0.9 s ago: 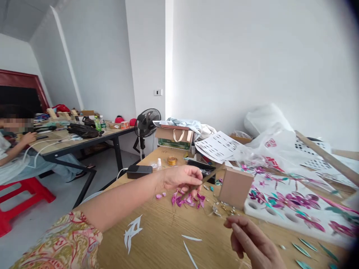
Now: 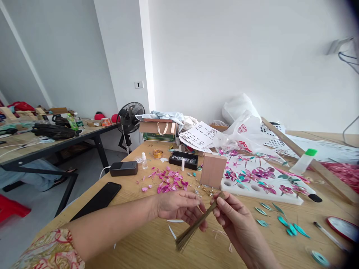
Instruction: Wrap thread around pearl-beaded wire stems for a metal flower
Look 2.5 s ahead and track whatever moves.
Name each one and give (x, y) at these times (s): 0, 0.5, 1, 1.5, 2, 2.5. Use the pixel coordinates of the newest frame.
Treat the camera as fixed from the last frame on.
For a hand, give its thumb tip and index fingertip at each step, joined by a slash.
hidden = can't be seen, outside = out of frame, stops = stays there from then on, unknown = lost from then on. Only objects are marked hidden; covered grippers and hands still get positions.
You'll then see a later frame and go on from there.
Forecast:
bundle of thin bronze wires: (196, 223) (195, 218) (194, 205) stops
left hand: (199, 200)/(205, 213) (206, 204)/(212, 219) (203, 203)/(205, 213) (205, 204)/(206, 216) (202, 204)/(205, 216) (202, 205)/(204, 217)
right hand: (218, 198)/(216, 199) (211, 201)/(212, 205) (224, 195)/(221, 193) (220, 196)/(220, 200) (221, 195)/(220, 197) (224, 193)/(223, 203)

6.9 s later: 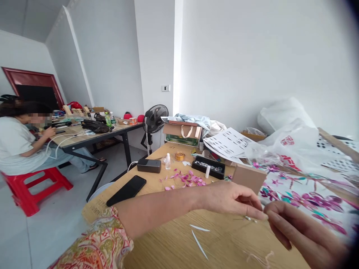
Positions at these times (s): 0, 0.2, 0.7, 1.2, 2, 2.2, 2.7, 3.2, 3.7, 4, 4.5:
single thin metal wire: hidden hidden (237, 210) (242, 210) (243, 209) (243, 209) (241, 211) (246, 212) stops
fine pale pink thread: hidden hidden hidden (239, 190) (242, 195) (241, 198) (236, 193) (246, 209) (247, 211) stops
left hand: (267, 218)/(262, 214) (268, 226)/(259, 221) (245, 190)/(241, 193) (232, 177)/(239, 187) (242, 192)/(243, 195) (239, 194)/(240, 194) (234, 191)/(234, 189) (248, 209)/(247, 207) (245, 214)/(247, 212) (244, 213)/(247, 213) (243, 215)/(247, 215)

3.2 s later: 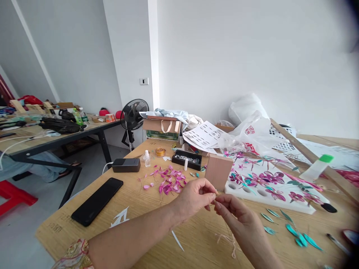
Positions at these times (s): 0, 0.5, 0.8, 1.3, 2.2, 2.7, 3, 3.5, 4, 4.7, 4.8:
single thin metal wire: (215, 199) (218, 199) (216, 199) (216, 199) (216, 199) (213, 197) (225, 194) (215, 190) (215, 196) (217, 201) (217, 201)
fine pale pink thread: (215, 196) (216, 197) (215, 198) (215, 198) (214, 198) (206, 186) (205, 176) (212, 187) (214, 190) (216, 198) (216, 199)
left hand: (216, 196)/(216, 194) (214, 201)/(216, 198) (214, 200)/(216, 199) (213, 201)/(216, 201) (216, 199)/(213, 202) (201, 178)/(198, 181) (191, 163)/(187, 167) (213, 187)/(210, 190) (214, 189)/(212, 189) (221, 198)/(217, 198) (220, 198)/(217, 198)
right hand: (215, 202)/(213, 204) (220, 200)/(218, 206) (217, 203)/(215, 205) (218, 203)/(217, 208) (217, 202)/(217, 208) (218, 202)/(217, 208) (229, 196)/(230, 202) (222, 202)/(221, 190) (218, 201)/(221, 215) stops

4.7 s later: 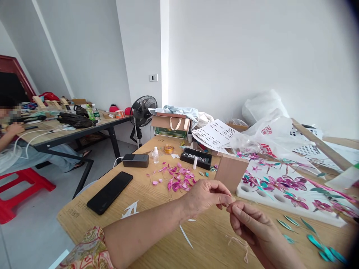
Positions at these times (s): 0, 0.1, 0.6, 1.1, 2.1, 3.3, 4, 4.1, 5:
single thin metal wire: (231, 203) (231, 203) (228, 198) (233, 200) (233, 205) (241, 207) (236, 217) (239, 216) (241, 206)
fine pale pink thread: (231, 200) (230, 200) (227, 191) (224, 187) (219, 190) (221, 190) (234, 216) (235, 216) (238, 207)
left hand: (236, 201)/(232, 200) (236, 200)/(232, 200) (228, 186)/(220, 190) (216, 171)/(210, 176) (207, 177)/(201, 189) (203, 176)/(199, 184) (234, 222)/(226, 219) (237, 221)/(228, 217) (242, 208)/(234, 208)
right hand: (232, 205)/(235, 221) (232, 205)/(234, 220) (232, 205)/(233, 215) (237, 205)/(241, 217) (240, 210)/(237, 211) (247, 212)/(250, 220) (242, 217)/(242, 224) (244, 216)/(245, 223) (248, 208)/(239, 204)

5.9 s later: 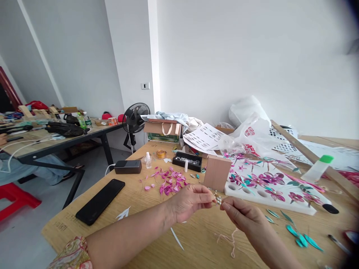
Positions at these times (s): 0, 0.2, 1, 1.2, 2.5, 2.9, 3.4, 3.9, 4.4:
single thin metal wire: (218, 203) (219, 208) (226, 203) (229, 198) (230, 200) (229, 200) (229, 201) (227, 200) (236, 196)
fine pale pink thread: (216, 201) (217, 207) (218, 203) (220, 198) (227, 205) (225, 204) (225, 204) (223, 202) (226, 198)
left hand: (215, 198)/(213, 200) (218, 206)/(214, 208) (213, 200)/(208, 206) (213, 196)/(208, 203) (226, 205)/(222, 214) (226, 203)/(220, 212) (225, 203)/(223, 210) (221, 200)/(219, 208) (219, 197)/(215, 205)
right hand: (221, 203)/(224, 216) (223, 208)/(228, 221) (239, 199)/(244, 213) (244, 195)/(246, 206) (239, 196)/(234, 198) (235, 195)/(234, 200) (238, 194)/(237, 202) (237, 194)/(236, 201) (256, 193)/(255, 188)

